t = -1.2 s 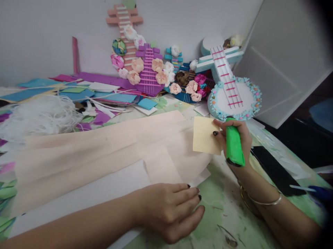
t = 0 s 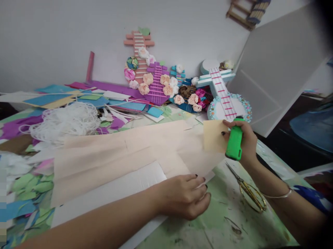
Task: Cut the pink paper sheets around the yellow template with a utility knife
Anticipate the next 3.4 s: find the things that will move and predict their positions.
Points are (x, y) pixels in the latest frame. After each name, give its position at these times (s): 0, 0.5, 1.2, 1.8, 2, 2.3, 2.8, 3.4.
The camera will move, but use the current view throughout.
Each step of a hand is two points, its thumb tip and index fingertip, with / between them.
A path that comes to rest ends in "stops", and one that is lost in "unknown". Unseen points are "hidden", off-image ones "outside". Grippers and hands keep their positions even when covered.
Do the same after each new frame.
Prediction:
yellow square paper template: (215, 136) (222, 144) stops
green utility knife: (235, 140) (235, 144) (226, 157) (171, 206) (177, 209) (181, 212) stops
large pale pink paper sheets: (127, 152) (127, 152) (134, 155) (129, 150) (131, 145) (129, 143) (125, 144) (122, 141)
left hand: (203, 203)/(206, 197) (163, 189)/(183, 164) (154, 138)/(155, 129) (140, 132)/(133, 131) (145, 127)/(138, 124) (149, 117)/(138, 117) (153, 110)/(146, 107) (149, 106)/(141, 104)
right hand: (224, 133)/(229, 126) (226, 141)/(230, 138) (212, 151)/(215, 146) (173, 221)/(170, 222) (175, 217)/(170, 216) (174, 214)/(173, 212) (175, 210)/(173, 212) (176, 211)/(173, 213)

